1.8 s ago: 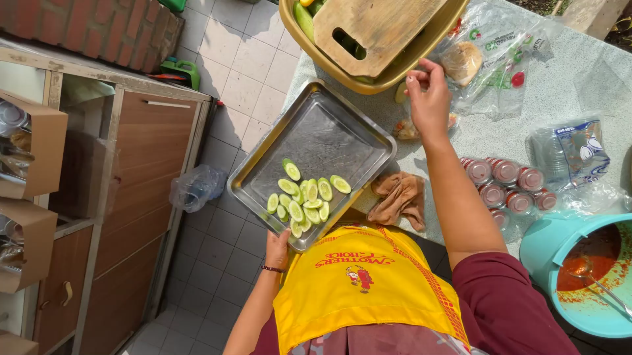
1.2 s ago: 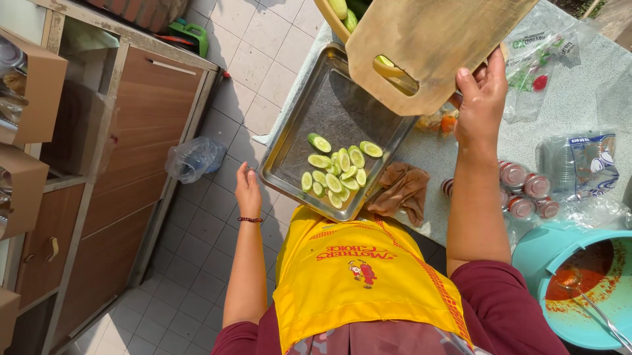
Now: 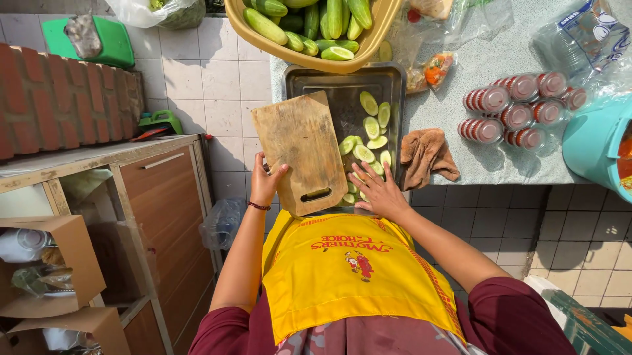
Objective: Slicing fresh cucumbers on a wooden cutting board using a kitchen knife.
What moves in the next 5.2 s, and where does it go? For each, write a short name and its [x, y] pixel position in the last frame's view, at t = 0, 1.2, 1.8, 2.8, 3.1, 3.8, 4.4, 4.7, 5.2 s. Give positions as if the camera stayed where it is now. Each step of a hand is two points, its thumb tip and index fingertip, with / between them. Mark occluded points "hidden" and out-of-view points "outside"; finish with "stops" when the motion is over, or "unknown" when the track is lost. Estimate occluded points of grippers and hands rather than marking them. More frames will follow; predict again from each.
wooden cutting board: [300, 153] [301, 159] [301, 159] [308, 152] [284, 131] [256, 87] stops
yellow-handled kitchen knife: hidden outside [331, 100] [363, 146] [344, 135] [288, 121] [282, 114] [283, 113] [288, 96]
small green cucumber: hidden hidden [286, 115] [247, 120] [268, 80] [279, 94] [287, 88] stops
left hand: [285, 164]/[270, 153] [268, 27]/[276, 12] [291, 119]/[279, 110] [243, 108]/[247, 107] [274, 80]/[271, 67] [274, 105]/[279, 88] [282, 103]/[291, 89] stops
right hand: [353, 205]/[346, 175] [302, 32]/[312, 0] [333, 139]/[341, 139] [333, 170]/[342, 174] [310, 153]/[320, 160] [277, 147]/[290, 122] [271, 150]/[279, 117] [272, 149]/[279, 117] [278, 137]/[284, 103]

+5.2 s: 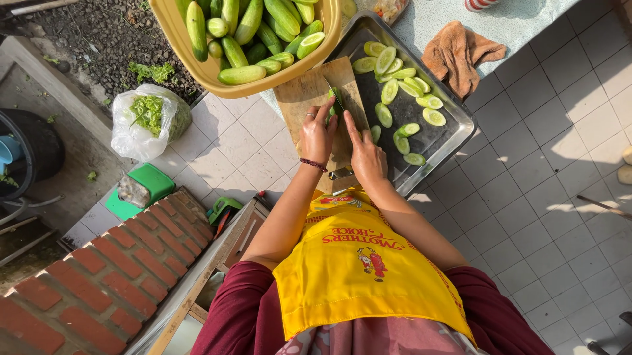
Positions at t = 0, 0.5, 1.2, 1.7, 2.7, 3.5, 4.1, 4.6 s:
yellow-handled kitchen knife: [342, 106] [349, 125] [355, 133] [338, 107] [345, 130] [337, 119] [346, 138] [348, 148]
small green cucumber: [333, 103] [331, 106] [330, 107] [329, 111] [328, 114] [324, 118] stops
left hand: [334, 118]/[335, 99] [335, 119]/[334, 103] [334, 117]/[334, 105] [334, 116]/[332, 105] [332, 117]/[330, 111] [331, 120]/[328, 113] [330, 121]/[327, 117] [332, 121]/[327, 119]
right hand: [358, 145]/[345, 114] [366, 161]/[353, 129] [369, 169]/[360, 140] [353, 145]/[340, 114] [359, 166]/[349, 136] [352, 155]/[339, 124] [360, 173]/[349, 144] [361, 183]/[351, 152]

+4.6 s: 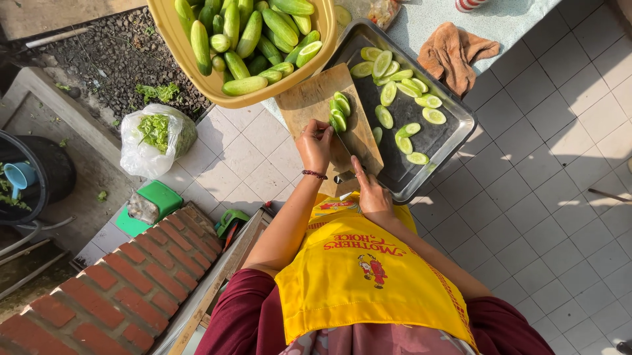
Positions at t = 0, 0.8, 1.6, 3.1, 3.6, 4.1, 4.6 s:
yellow-handled kitchen knife: [350, 154] [385, 132] [372, 139] [366, 142] [353, 122] [363, 141] [365, 148]
green cucumber: hidden hidden [271, 27] [345, 128] stops
left hand: [332, 129]/[328, 127] [345, 54]/[349, 48] [283, 37]/[282, 20] [349, 140]/[347, 121] [350, 139]/[348, 123] [350, 140]/[347, 127] [349, 138]/[345, 128]
right hand: [364, 188]/[353, 158] [387, 167]/[394, 133] [377, 162]/[380, 154] [380, 182]/[370, 147] [366, 154]/[352, 119] [380, 177]/[365, 142] [382, 183]/[370, 150]

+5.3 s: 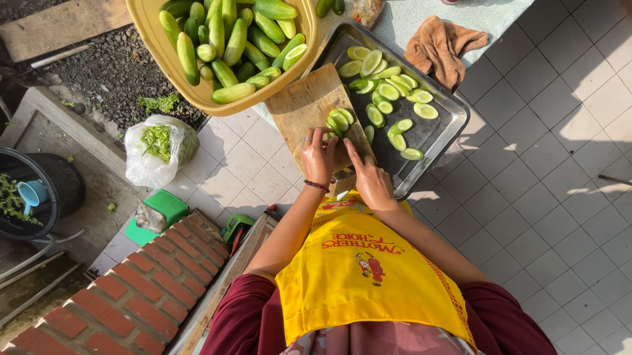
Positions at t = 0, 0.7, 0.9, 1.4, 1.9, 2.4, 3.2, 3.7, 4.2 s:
yellow-handled kitchen knife: [345, 139] [338, 134] [353, 154] [335, 135] [353, 124] [372, 132] [362, 151] [355, 140] [349, 129]
pale green cucumber: [233, 94] [233, 94] [233, 94] [233, 94] [233, 94] [233, 94] [329, 114] [338, 125] [339, 127]
left hand: [336, 139]/[330, 133] [333, 139]/[330, 135] [333, 139]/[330, 134] [335, 139]/[331, 138] [339, 142]/[329, 136] [252, 35]/[252, 23] [334, 119]/[323, 104] [341, 137]/[337, 118] [341, 138]/[338, 120]
right hand: [364, 170]/[347, 136] [356, 167]/[338, 135] [368, 188]/[356, 157] [354, 166]/[336, 135] [365, 161]/[353, 124] [376, 154]/[380, 138] [369, 157]/[369, 145] [360, 144]/[359, 153] [355, 152]/[358, 133]

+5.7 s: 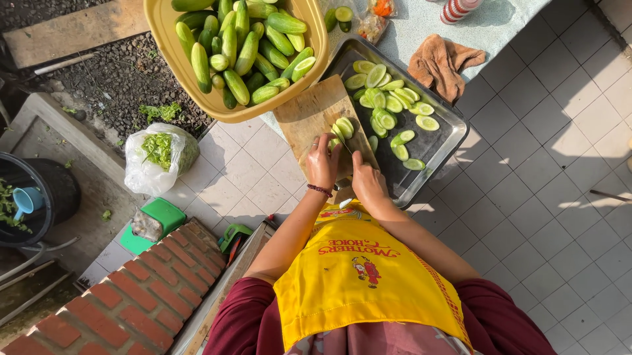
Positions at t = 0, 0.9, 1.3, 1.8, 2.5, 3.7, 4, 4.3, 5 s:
yellow-handled kitchen knife: [351, 152] [359, 168] [347, 153] [353, 164] [344, 153] [359, 145] [358, 140] [356, 142] [356, 148]
dark green cucumber: hidden hidden hidden hidden hidden [294, 82] [342, 132] stops
left hand: [339, 146]/[334, 139] [340, 149]/[335, 144] [340, 147]/[334, 144] [338, 150]/[334, 147] [336, 152]/[328, 147] [287, 76]/[279, 52] [344, 129]/[336, 119] [344, 140]/[338, 121] [343, 138]/[340, 121]
right hand: [362, 174]/[358, 151] [374, 195]/[371, 175] [358, 174]/[354, 155] [365, 187]/[364, 174] [357, 173]/[355, 158] [367, 166]/[369, 149] [362, 165]/[364, 150] [360, 164]/[362, 149] [367, 174]/[366, 158]

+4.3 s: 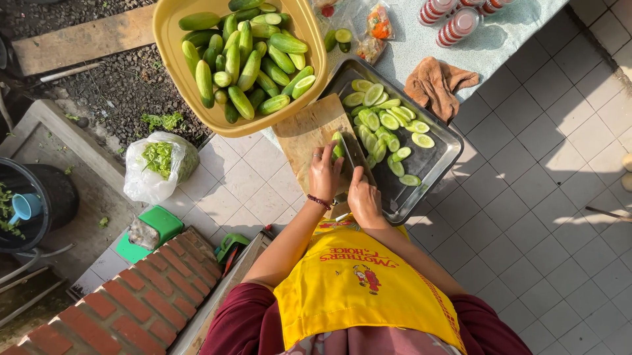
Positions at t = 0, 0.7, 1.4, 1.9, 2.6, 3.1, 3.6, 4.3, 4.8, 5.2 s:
yellow-handled kitchen knife: [354, 163] [354, 167] [356, 170] [346, 150] [350, 165] [359, 182] [352, 170] [358, 176] stops
dark green cucumber: [338, 149] [337, 151] [335, 153] [335, 154] [334, 155] stops
left hand: [342, 160]/[336, 142] [341, 159]/[338, 142] [341, 158]/[337, 145] [340, 157]/[336, 145] [339, 161]/[335, 147] [339, 159]/[335, 150] [338, 159]/[334, 152] stops
right hand: [357, 184]/[359, 169] [364, 193]/[364, 178] [366, 196]/[365, 180] [350, 170]/[350, 149] [362, 188]/[360, 170] [370, 207]/[370, 189] [364, 193]/[361, 178] [370, 201]/[368, 183] [366, 202]/[363, 185] [362, 196]/[361, 180]

